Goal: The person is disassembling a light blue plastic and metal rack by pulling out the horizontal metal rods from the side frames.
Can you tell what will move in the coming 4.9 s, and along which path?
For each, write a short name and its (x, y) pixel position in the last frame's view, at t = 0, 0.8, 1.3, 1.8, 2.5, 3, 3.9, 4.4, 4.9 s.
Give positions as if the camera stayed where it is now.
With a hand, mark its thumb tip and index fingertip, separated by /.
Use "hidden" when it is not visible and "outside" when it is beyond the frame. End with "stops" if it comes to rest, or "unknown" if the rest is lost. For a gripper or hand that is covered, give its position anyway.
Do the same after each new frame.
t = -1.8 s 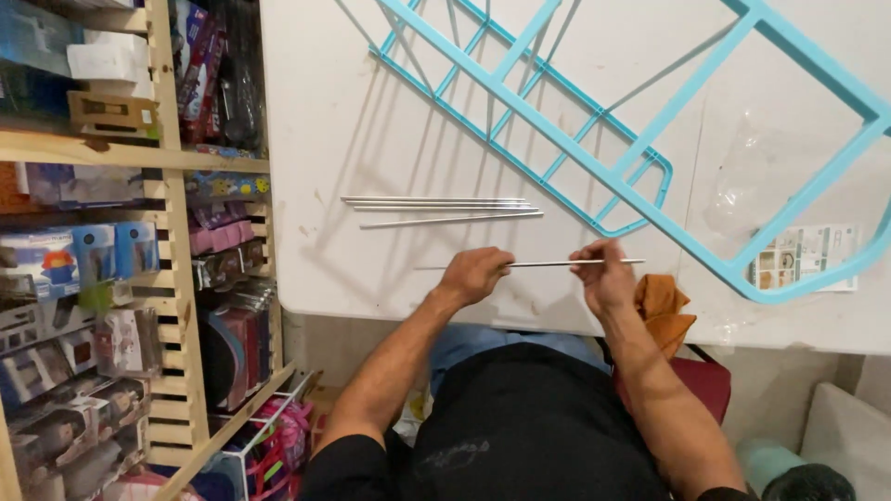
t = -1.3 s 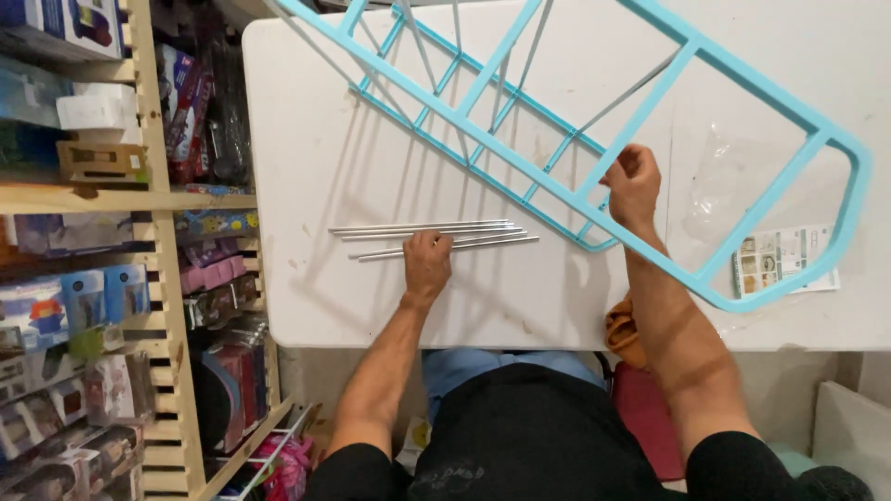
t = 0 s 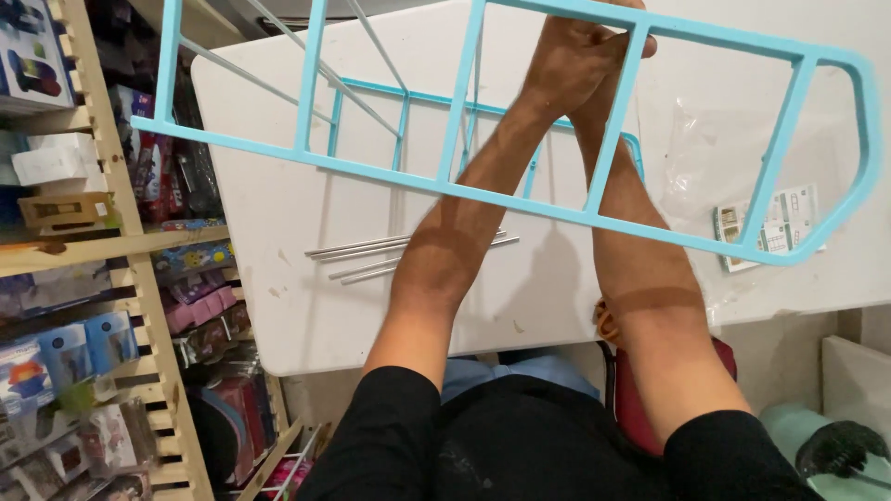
light blue plastic and metal rack: (487, 125) (477, 107) (457, 105) (459, 111) (496, 106) (476, 97) (468, 93) (459, 108) (453, 115)
thin silver metal rod: (592, 70) (593, 71) (574, 77) (551, 78) (647, 126) (473, 292) hidden hidden hidden
thin silver metal rod: (413, 144) (413, 144) (413, 144) (413, 144) (413, 144) (413, 144) (383, 151) (396, 168) (394, 177)
left hand: (656, 40)/(650, 32) (645, 25)/(648, 19) (649, 26)/(652, 23) (563, 98)/(551, 36) (512, 187)/(522, 152) (450, 298)/(452, 297) (369, 197)/(362, 171) (400, 147)/(375, 141) (394, 133)/(375, 149)
right hand: (618, 60)/(619, 77) (628, 30)/(617, 49) (614, 3)/(607, 24) (551, 97)/(539, 74) (632, 128)/(625, 138) (483, 288)/(473, 287) (405, 159)/(420, 105) (427, 140)/(416, 150) (413, 145)/(432, 167)

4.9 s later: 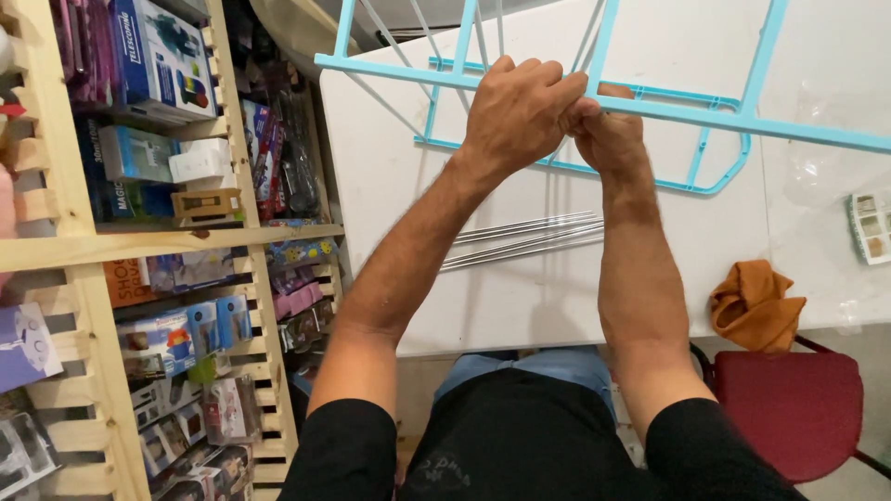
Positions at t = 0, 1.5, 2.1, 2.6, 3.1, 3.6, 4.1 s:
light blue plastic and metal rack: (592, 90) (582, 93) (574, 95) (565, 93) (576, 89) (576, 81) (562, 83)
thin silver metal rod: (588, 42) (587, 65) (582, 67) (574, 59) (581, 60) (576, 64) (576, 46)
left hand: (581, 87)/(556, 105) (569, 64)/(561, 59) (595, 30)/(586, 23) (587, 7)/(573, 15) (595, 1)/(590, 20) outside/(585, 12) (569, 6)/(571, 5)
right hand: (589, 101)/(589, 130) (607, 36)/(577, 28) (573, 25)/(580, 59) (582, 6)/(575, 32) (593, 10)/(589, 37) (580, 23)/(600, 39) (560, 12)/(576, 40)

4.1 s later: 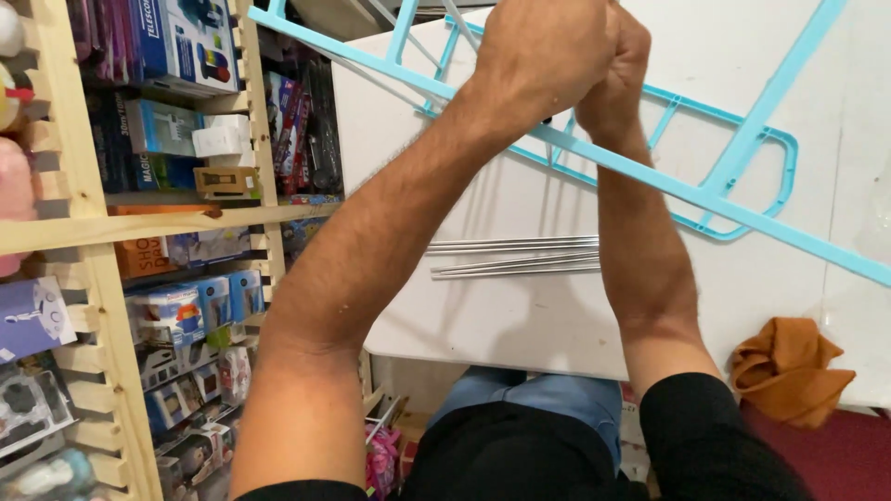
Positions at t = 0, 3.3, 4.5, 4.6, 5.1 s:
light blue plastic and metal rack: (585, 104) hidden (595, 60) stops
thin silver metal rod: (592, 77) (568, 76) stops
right hand: (568, 41)/(588, 73) (685, 28)/outside (573, 191)/(596, 148) (574, 200)/(596, 156) (544, 271)/(529, 231)

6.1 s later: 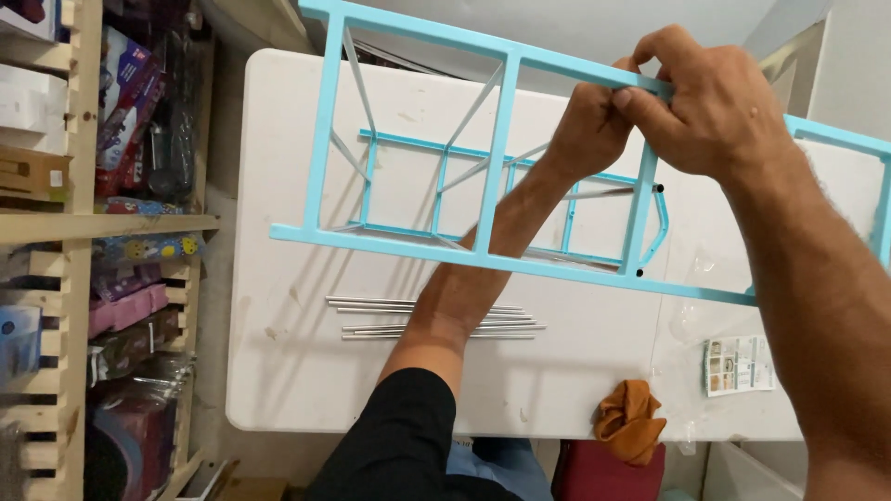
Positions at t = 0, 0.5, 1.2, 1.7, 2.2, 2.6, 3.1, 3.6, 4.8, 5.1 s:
light blue plastic and metal rack: (571, 181) (580, 178) (566, 187) (558, 186) (545, 190) (511, 203) (498, 216) (504, 223) (471, 208) (461, 198)
thin silver metal rod: (578, 132) (573, 127) (572, 135) (559, 125) (593, 120) (569, 145) (591, 146) (579, 141) (567, 151) (545, 151)
left hand: (644, 90)/(643, 104) (642, 90)/(631, 112) (636, 114)/(623, 132) (627, 114)/(643, 86) (590, 104)/(599, 61) (579, 99)/(612, 92) (574, 126)/(609, 114) (587, 125)/(618, 112) (575, 126)/(558, 123) (569, 139)/(546, 123)
right hand: (627, 92)/(642, 57) (634, 92)/(674, 78) (633, 97)/(660, 114) (665, 408)/(671, 420) (618, 98)/(587, 88) (578, 116)/(559, 138) (596, 149)/(560, 151) (543, 133)/(523, 126) (534, 140)/(519, 161) (526, 131)/(518, 155)

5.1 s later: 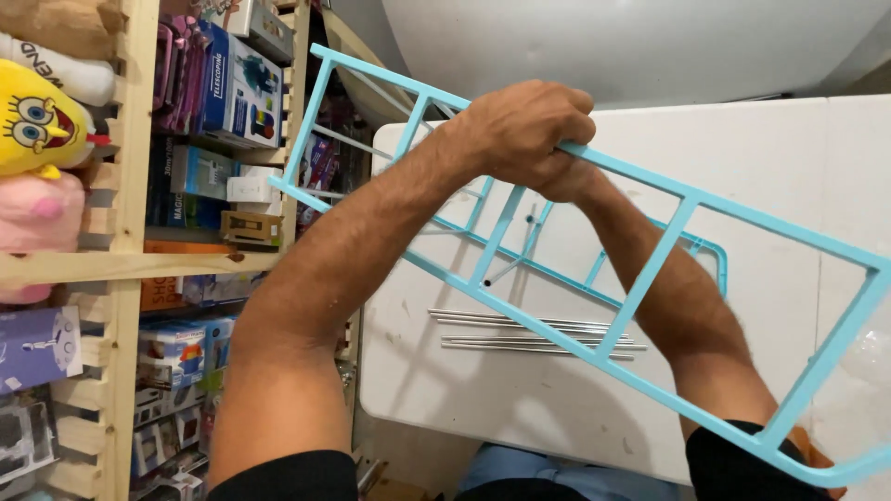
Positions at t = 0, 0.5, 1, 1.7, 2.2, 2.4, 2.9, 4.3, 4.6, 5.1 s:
light blue plastic and metal rack: (515, 223) (541, 222) (536, 207) (562, 152) (576, 153) (576, 153) (576, 153) (563, 129) (564, 143) (560, 136)
thin silver metal rod: (550, 174) (557, 159) (569, 148) (709, 277) (624, 321) (579, 323) (547, 371) hidden hidden hidden
thin silver metal rod: (559, 267) (559, 267) (559, 267) (559, 267) (559, 267) (559, 267) (559, 267) (540, 177) (560, 178) (553, 178)
left hand: (575, 160)/(548, 151) (583, 134)/(569, 138) (568, 123)/(553, 119) (617, 77)/(580, 67) unknown
right hand: (553, 159)/(557, 179) (568, 220)/(577, 236) (545, 130)/(564, 150) (876, 258)/(829, 251) (707, 329)/(708, 337) (651, 311)/(676, 311) (606, 260)/(610, 242) (544, 175)/(531, 185) (550, 170)/(544, 198) (528, 180)/(538, 190)

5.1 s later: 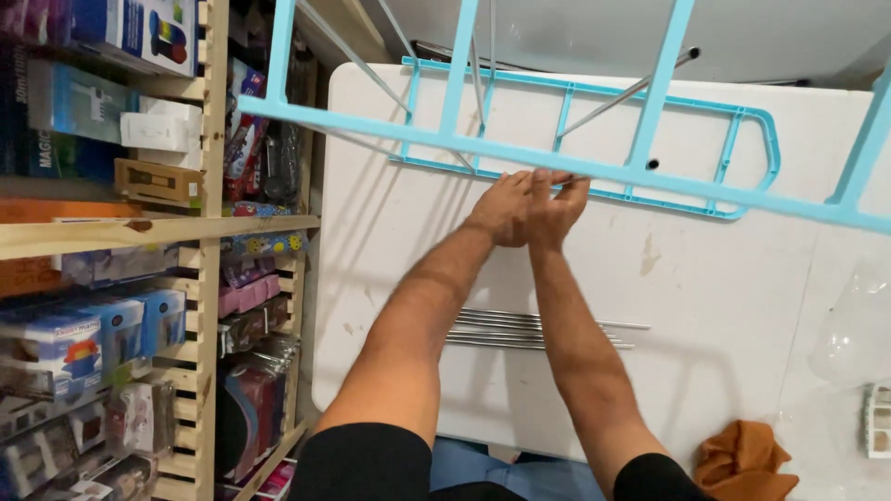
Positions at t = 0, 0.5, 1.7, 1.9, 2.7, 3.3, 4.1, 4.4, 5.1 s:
light blue plastic and metal rack: (578, 111) (575, 125) (585, 113) (576, 127) (575, 131) (582, 128) stops
thin silver metal rod: (592, 174) (588, 170) (541, 288) (541, 288) (541, 288) (541, 288) (525, 273) hidden hidden
thin silver metal rod: (626, 95) (626, 95) (622, 92) (624, 95) (623, 92) (663, 88) (571, 316) hidden hidden
left hand: (520, 231)/(540, 190) (521, 234)/(543, 194) (550, 172)/(549, 145) (553, 162)/(548, 161) (554, 160)/(568, 143) (546, 179)/(557, 156) (530, 269)/(526, 268) (518, 362)/(523, 300) (483, 344)/(476, 300)
right hand: (542, 165)/(555, 180) (525, 168)/(567, 181) (584, 101)/(576, 101) (590, 89)/(580, 128) (558, 89)/(586, 125) (616, 94)/(646, 114) (575, 316)/(565, 309) (620, 307)/(655, 290) (660, 336)/(652, 312)

